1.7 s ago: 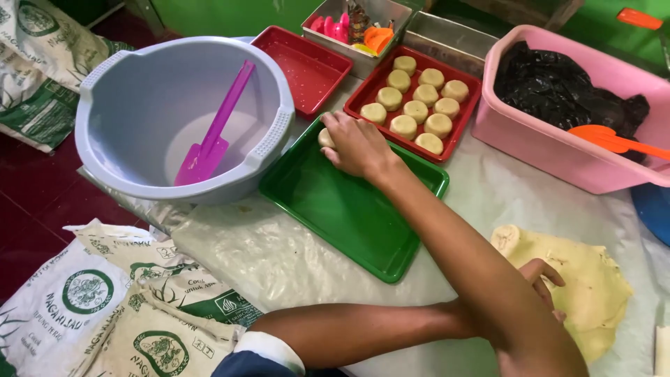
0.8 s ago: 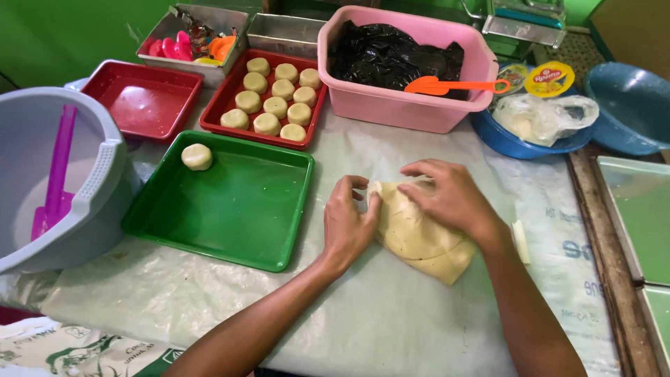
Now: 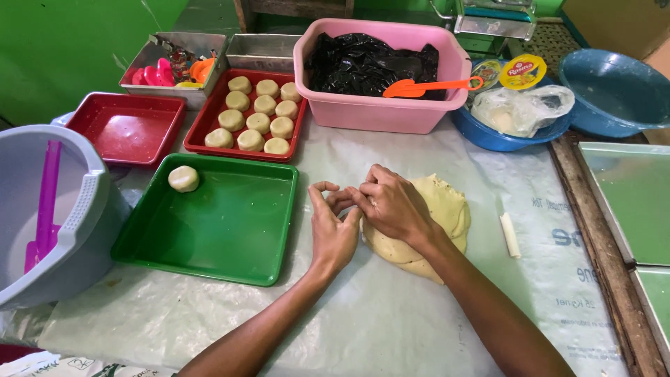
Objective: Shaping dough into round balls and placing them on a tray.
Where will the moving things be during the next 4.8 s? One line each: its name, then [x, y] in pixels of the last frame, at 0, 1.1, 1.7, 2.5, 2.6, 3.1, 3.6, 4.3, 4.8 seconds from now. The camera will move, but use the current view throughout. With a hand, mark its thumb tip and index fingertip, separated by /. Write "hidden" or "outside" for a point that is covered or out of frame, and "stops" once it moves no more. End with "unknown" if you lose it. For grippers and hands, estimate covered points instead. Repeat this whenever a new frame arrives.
small piece of dough: hidden hidden hidden [392, 204] [418, 196] [396, 159] [382, 168] [407, 155] [415, 151]
left hand: [355, 213]/[336, 188] [387, 226]/[365, 184] [383, 228]/[370, 186] [381, 229]/[363, 183] [382, 228]/[365, 182] [371, 201]/[370, 174] [383, 200]/[374, 188] [392, 208]/[405, 191] [423, 227]/[423, 201]
right hand: [349, 192]/[370, 206] [391, 154]/[386, 196] [391, 157]/[387, 201] [397, 166]/[392, 211] [430, 141]/[415, 195] [411, 157]/[398, 137] [381, 173]/[379, 151] [406, 157]/[406, 136] [418, 150]/[417, 129]

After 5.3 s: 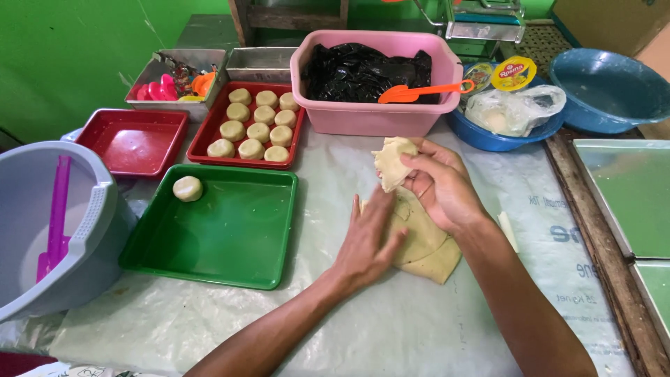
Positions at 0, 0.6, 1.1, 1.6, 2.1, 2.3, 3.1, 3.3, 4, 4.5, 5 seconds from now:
small piece of dough: [393, 161] [370, 180] [379, 174] [421, 149] [401, 162] [396, 166] [348, 205] [355, 210] [381, 220] stops
left hand: [407, 228]/[395, 189] [384, 198]/[369, 210] [377, 198]/[379, 199] [387, 205]/[389, 191] [393, 208]/[368, 174] [388, 208]/[377, 184] [336, 175]/[362, 167] [350, 174]/[370, 177] [374, 187]/[401, 202] [389, 202]/[395, 223] [389, 206]/[397, 223]
right hand: [406, 157]/[397, 143] [373, 183]/[368, 163] [382, 170]/[381, 153] [433, 145]/[429, 127] [408, 153]/[403, 142] [402, 157]/[398, 146] [349, 210]/[339, 193] [350, 205]/[344, 191] [460, 140]/[386, 129] [436, 166]/[370, 136] [407, 193]/[361, 149]

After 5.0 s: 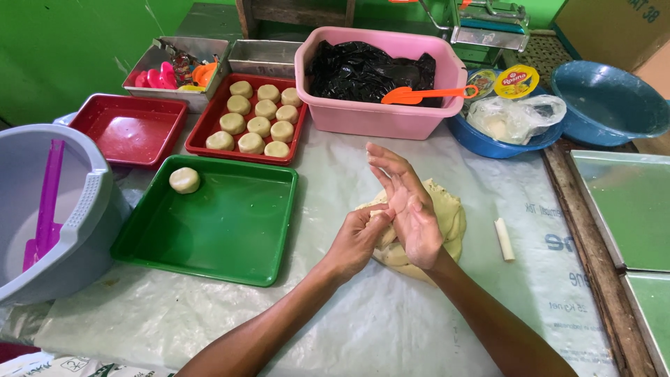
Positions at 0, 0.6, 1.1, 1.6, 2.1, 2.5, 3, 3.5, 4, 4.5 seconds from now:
small piece of dough: [382, 230] [363, 231] [355, 228] [343, 214] [363, 211] [378, 209] [397, 206] [394, 217] [393, 218] [395, 213]
left hand: [393, 213]/[401, 230] [369, 212]/[375, 223] [360, 213]/[367, 218] [335, 181]/[349, 219] [314, 181]/[391, 188] [332, 179]/[354, 171] [350, 193]/[353, 188] [352, 194]/[355, 196] stops
right hand: [416, 202]/[369, 155] [405, 196]/[380, 159] [393, 190]/[370, 167] [345, 221]/[343, 190] [366, 208]/[359, 196] [403, 167]/[413, 198] [388, 217]/[384, 207] [378, 217]/[385, 214] stops

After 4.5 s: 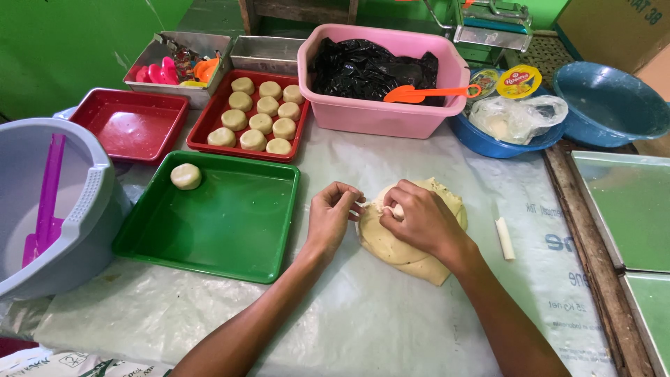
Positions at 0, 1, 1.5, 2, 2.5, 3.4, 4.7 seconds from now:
small piece of dough: [398, 210] [400, 206] [404, 201] [409, 197] [426, 193] [417, 201] [418, 201]
left hand: [358, 194]/[361, 196] [361, 198]/[364, 199] [362, 199]/[365, 200] [364, 200]/[366, 202] [365, 201]/[368, 202] [366, 204]/[369, 204] [369, 206]/[371, 208]
right hand: [385, 212]/[392, 211] [386, 209]/[390, 201] [388, 208]/[390, 198] [393, 207]/[392, 191] [423, 182]/[403, 169] [397, 209]/[394, 190] [404, 214]/[403, 200]

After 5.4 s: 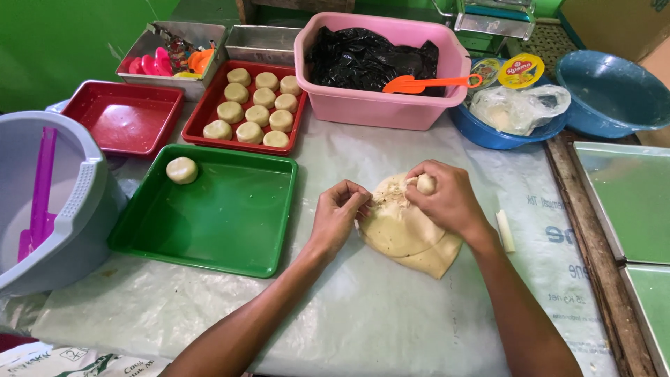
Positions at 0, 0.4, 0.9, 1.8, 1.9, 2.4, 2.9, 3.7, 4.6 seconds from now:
small piece of dough: [425, 184] [427, 187] [428, 192] [409, 180] [389, 183] [350, 200] [344, 203] [350, 207] [353, 216]
left hand: [367, 197]/[370, 198] [371, 195]/[375, 190] [372, 198]/[376, 189] [359, 187]/[372, 188] [349, 182]/[369, 180] [380, 196]/[384, 188] [358, 177]/[364, 204] [363, 201]/[370, 188] [366, 190]/[375, 177]
right hand: [408, 190]/[408, 180] [422, 169]/[407, 167] [411, 165]/[403, 151] [431, 169]/[409, 162] [407, 184]/[391, 160] [354, 213]/[347, 182] [379, 198]/[378, 176] [387, 191]/[383, 189] [362, 205]/[360, 204]

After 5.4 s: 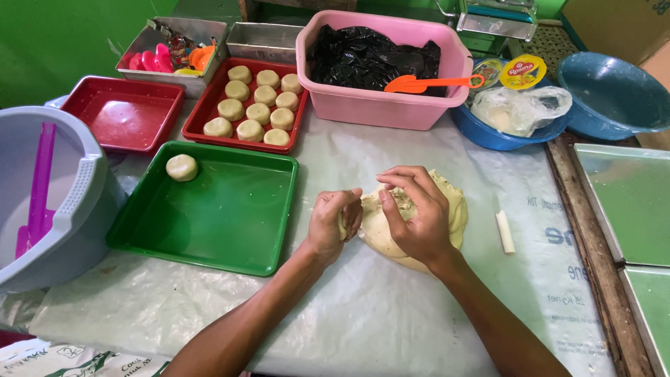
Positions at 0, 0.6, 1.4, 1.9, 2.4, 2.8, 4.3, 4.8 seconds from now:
small piece of dough: [342, 223] [345, 206] [348, 211] [365, 202] [385, 205] [403, 207] [371, 208] hidden
left hand: [355, 190]/[347, 224] [369, 187]/[366, 178] [352, 186]/[343, 217] [342, 177]/[354, 194] [355, 182]/[394, 192] [354, 184]/[384, 175] [352, 199]/[353, 124] [432, 276]/[417, 168]
right hand: [379, 190]/[375, 179] [381, 189]/[377, 177] [358, 213]/[359, 185] [359, 216]/[358, 182] [406, 178]/[408, 195] [412, 174]/[396, 200] [386, 203]/[376, 168] [438, 179]/[406, 144]

